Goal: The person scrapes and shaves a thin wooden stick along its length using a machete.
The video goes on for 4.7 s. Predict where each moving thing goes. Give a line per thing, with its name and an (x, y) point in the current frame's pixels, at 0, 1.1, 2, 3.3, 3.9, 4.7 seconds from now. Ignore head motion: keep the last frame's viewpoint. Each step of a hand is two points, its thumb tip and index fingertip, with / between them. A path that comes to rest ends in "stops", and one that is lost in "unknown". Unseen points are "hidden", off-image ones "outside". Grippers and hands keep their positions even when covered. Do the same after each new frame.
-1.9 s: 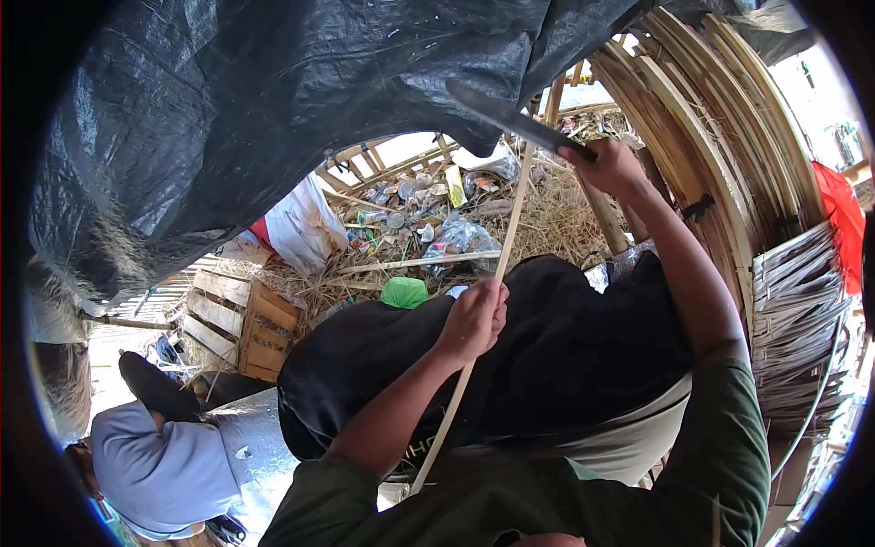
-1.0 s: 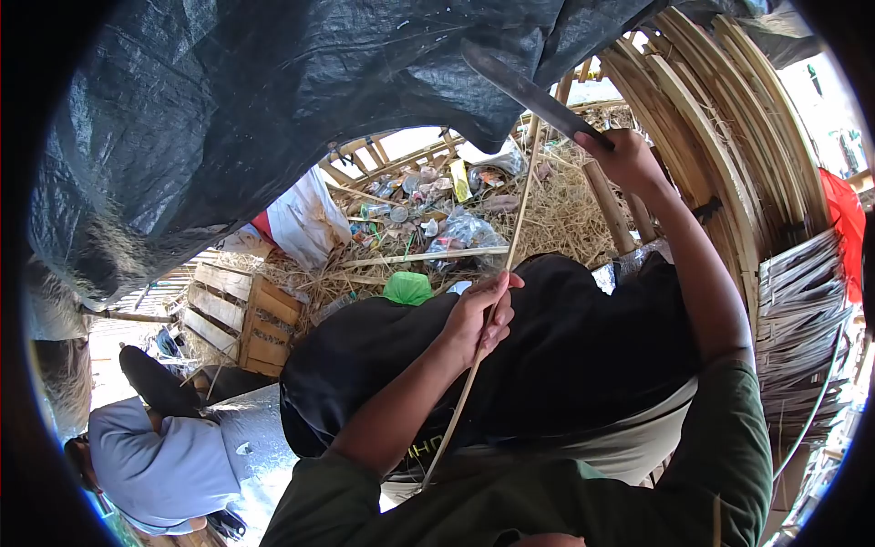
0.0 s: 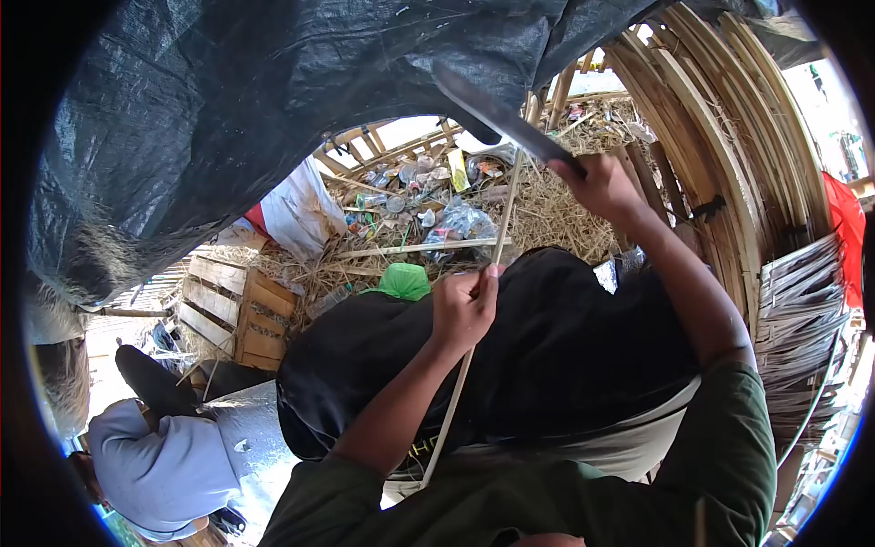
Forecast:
machete: (517, 129) (510, 124) (461, 145) (495, 134) (499, 136) (460, 188)
thin wooden stick: (495, 260) (497, 248) (475, 284) (482, 247) (483, 244) (468, 238)
left hand: (494, 269)/(494, 285) (495, 251)/(507, 257) (477, 266)/(494, 272) (476, 243)/(492, 259) (480, 242)/(494, 257) (462, 238)/(480, 252)
right hand: (558, 161)/(578, 170) (547, 164)/(566, 174) (513, 177)/(550, 186) (527, 171)/(555, 180) (532, 161)/(556, 175) (514, 204)/(536, 206)

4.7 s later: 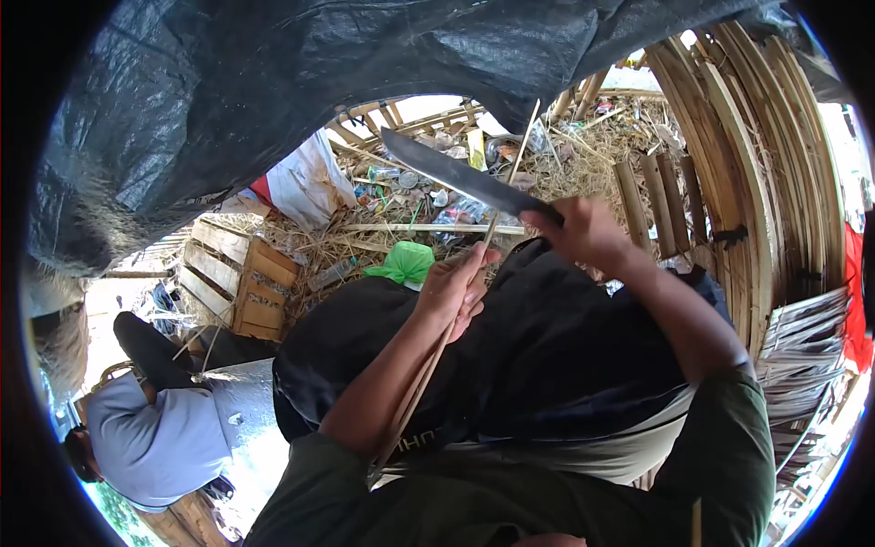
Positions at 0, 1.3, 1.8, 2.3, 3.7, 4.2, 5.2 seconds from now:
machete: (481, 187) (484, 189) (596, 142) (614, 135) (607, 140) (637, 127) (599, 132)
thin wooden stick: (485, 246) (504, 262) (555, 292) (542, 326) (496, 346) (445, 389) (425, 438)
left hand: (479, 246)/(496, 261) (505, 255)/(518, 269) (518, 368)/(500, 387) (532, 344)/(520, 380) (502, 383)/(454, 366) (499, 377)/(489, 373) (310, 533)/(316, 528)
right hand: (538, 213)/(561, 217) (514, 235)/(550, 241) (586, 207)/(593, 217) (614, 182)/(624, 202) (600, 191)/(589, 185) (628, 173)/(627, 181) (582, 184)/(593, 191)

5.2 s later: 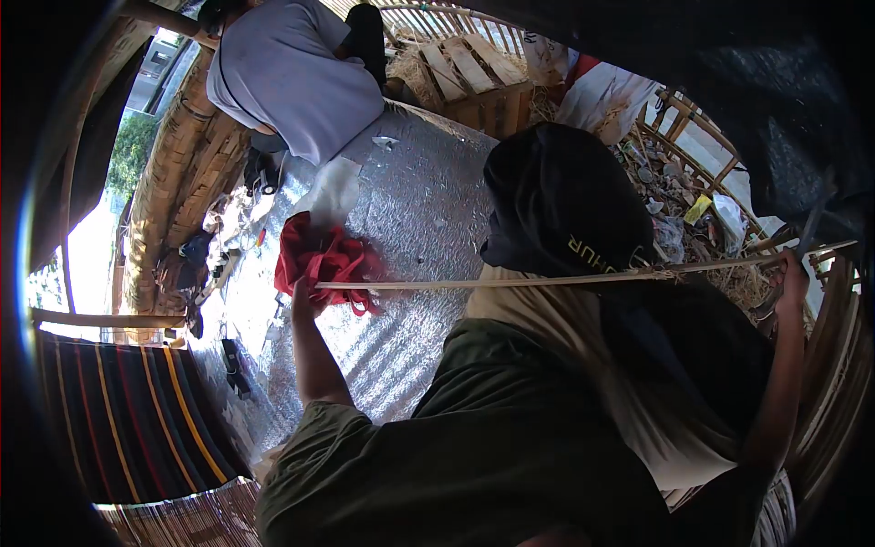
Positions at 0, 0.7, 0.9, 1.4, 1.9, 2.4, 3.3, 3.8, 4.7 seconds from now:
machete: (809, 230) (802, 244) (798, 251) (810, 248) (776, 231) (751, 214) (758, 219) (750, 213) (741, 207)
thin wooden stick: (591, 279) (625, 279) (652, 275) (707, 287) (722, 267) (723, 245) (728, 238) (722, 233) (718, 229)
left hand: (303, 273)/(312, 277) (442, 174)/(468, 119) (706, 281)/(711, 253) (755, 287)/(743, 300) (749, 262)/(741, 286) (729, 239)/(727, 254) (729, 233)/(724, 246) (722, 229)/(716, 244) (722, 223)/(717, 246)
right hand: (785, 247)/(785, 258) (781, 257)/(782, 266) (778, 265)/(779, 273) (792, 263)/(786, 277) (774, 251)/(761, 277) (769, 247)/(764, 263) (761, 249)/(757, 271) (761, 246)/(759, 261) (750, 241)/(749, 263)

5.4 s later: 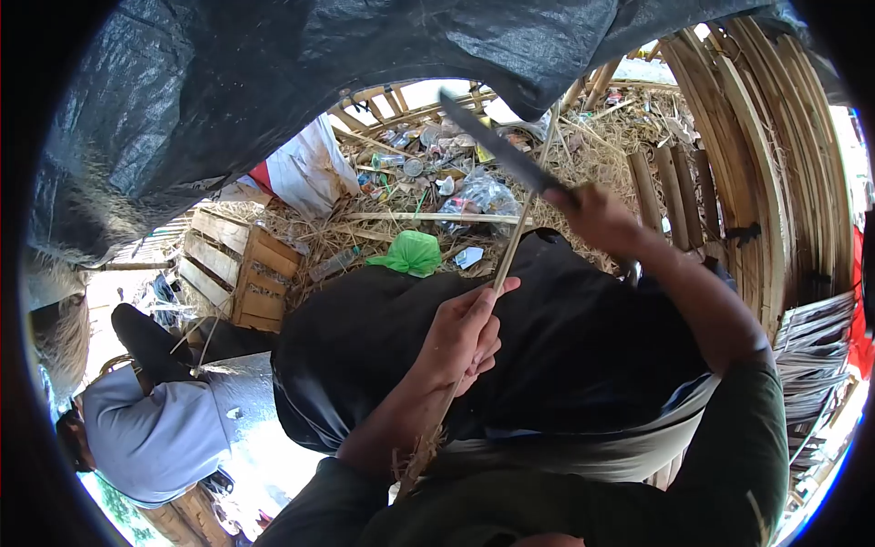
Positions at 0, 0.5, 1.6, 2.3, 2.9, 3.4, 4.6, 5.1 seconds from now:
machete: (514, 159) (521, 152) (472, 194) (496, 172) (483, 190) (471, 227) (545, 136) (502, 177)
right hand: (552, 194)/(575, 210) (558, 186)/(575, 203) (534, 238)/(534, 215) (541, 222)/(552, 204) (534, 219)/(557, 234) (512, 278)/(543, 271) (586, 173)/(608, 192) (545, 202)/(575, 208)

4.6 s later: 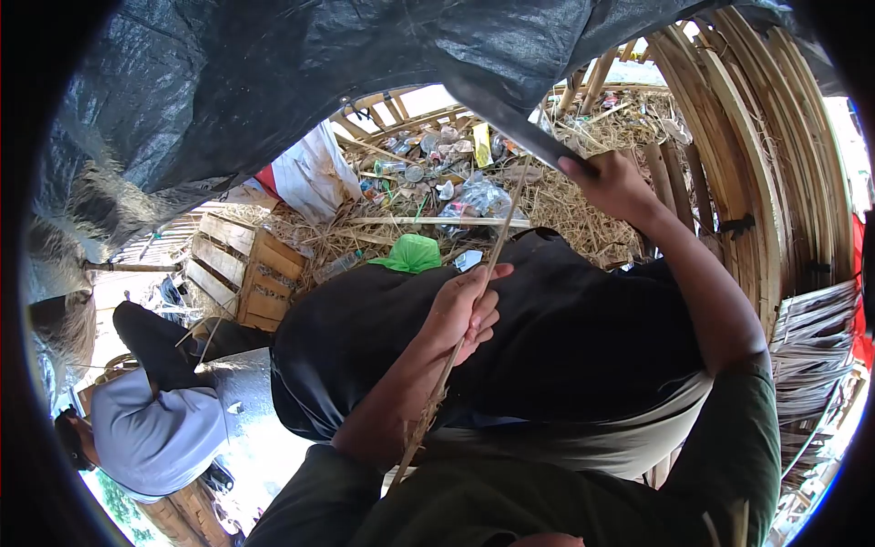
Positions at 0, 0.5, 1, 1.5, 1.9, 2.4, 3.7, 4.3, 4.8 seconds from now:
machete: (525, 133) (488, 173) (476, 177) (484, 176) (455, 203) (471, 192) (474, 188) (471, 185) (458, 202)
left hand: (486, 266)/(511, 273) (488, 280)/(510, 274) (470, 273)/(493, 265) (467, 265)/(492, 257) (465, 267)/(490, 261) (468, 264)/(493, 262) (475, 280)/(493, 270) stops
right hand: (564, 165)/(589, 184) (529, 195)/(559, 201) (525, 200)/(552, 212) (525, 208)/(544, 209) (513, 223)/(531, 221) (528, 231)/(530, 218) (518, 207)/(551, 225) (527, 216)/(543, 208) (513, 225)/(536, 230)

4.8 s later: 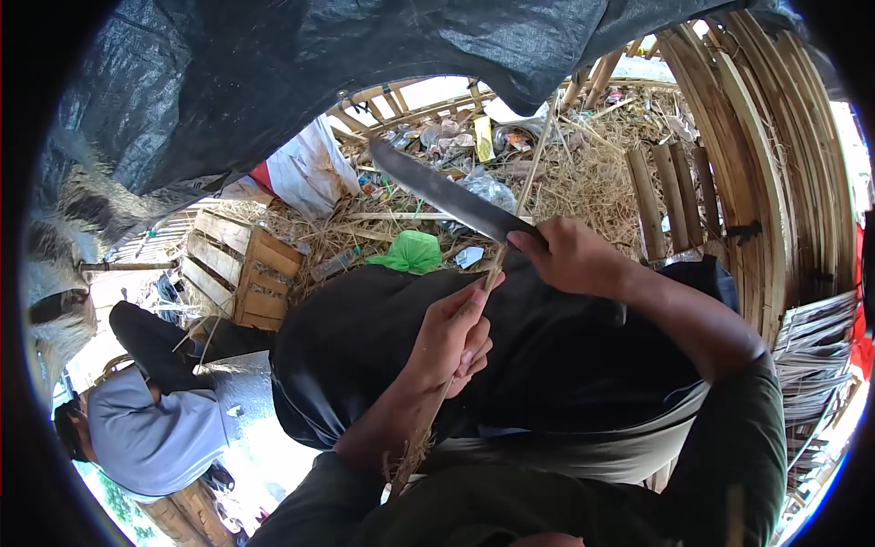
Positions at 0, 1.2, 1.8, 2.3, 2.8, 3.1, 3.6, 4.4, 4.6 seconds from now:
machete: (465, 206) (460, 227) (434, 232) (551, 159) (543, 194) (539, 166) (575, 162) (550, 200) (533, 197)
thin wooden stick: (487, 287) (491, 299) (484, 313) (496, 313) (509, 319) (504, 306) (532, 319) (494, 308) (485, 306)
left hand: (482, 291)/(503, 281) (487, 300)/(510, 283) (482, 285)/(498, 295) (505, 274)/(521, 282) (525, 289)/(543, 294) (516, 284)/(537, 294) (522, 320)/(536, 372) (499, 298)/(500, 317) (488, 294)/(491, 308)
right hand: (523, 233)/(546, 237) (500, 270)/(527, 277) (514, 293)/(566, 343) (575, 221)/(605, 268) (538, 231)/(550, 256) (539, 230)/(556, 255) (576, 202)/(588, 214) (567, 181)/(582, 224) (559, 189)/(561, 221)

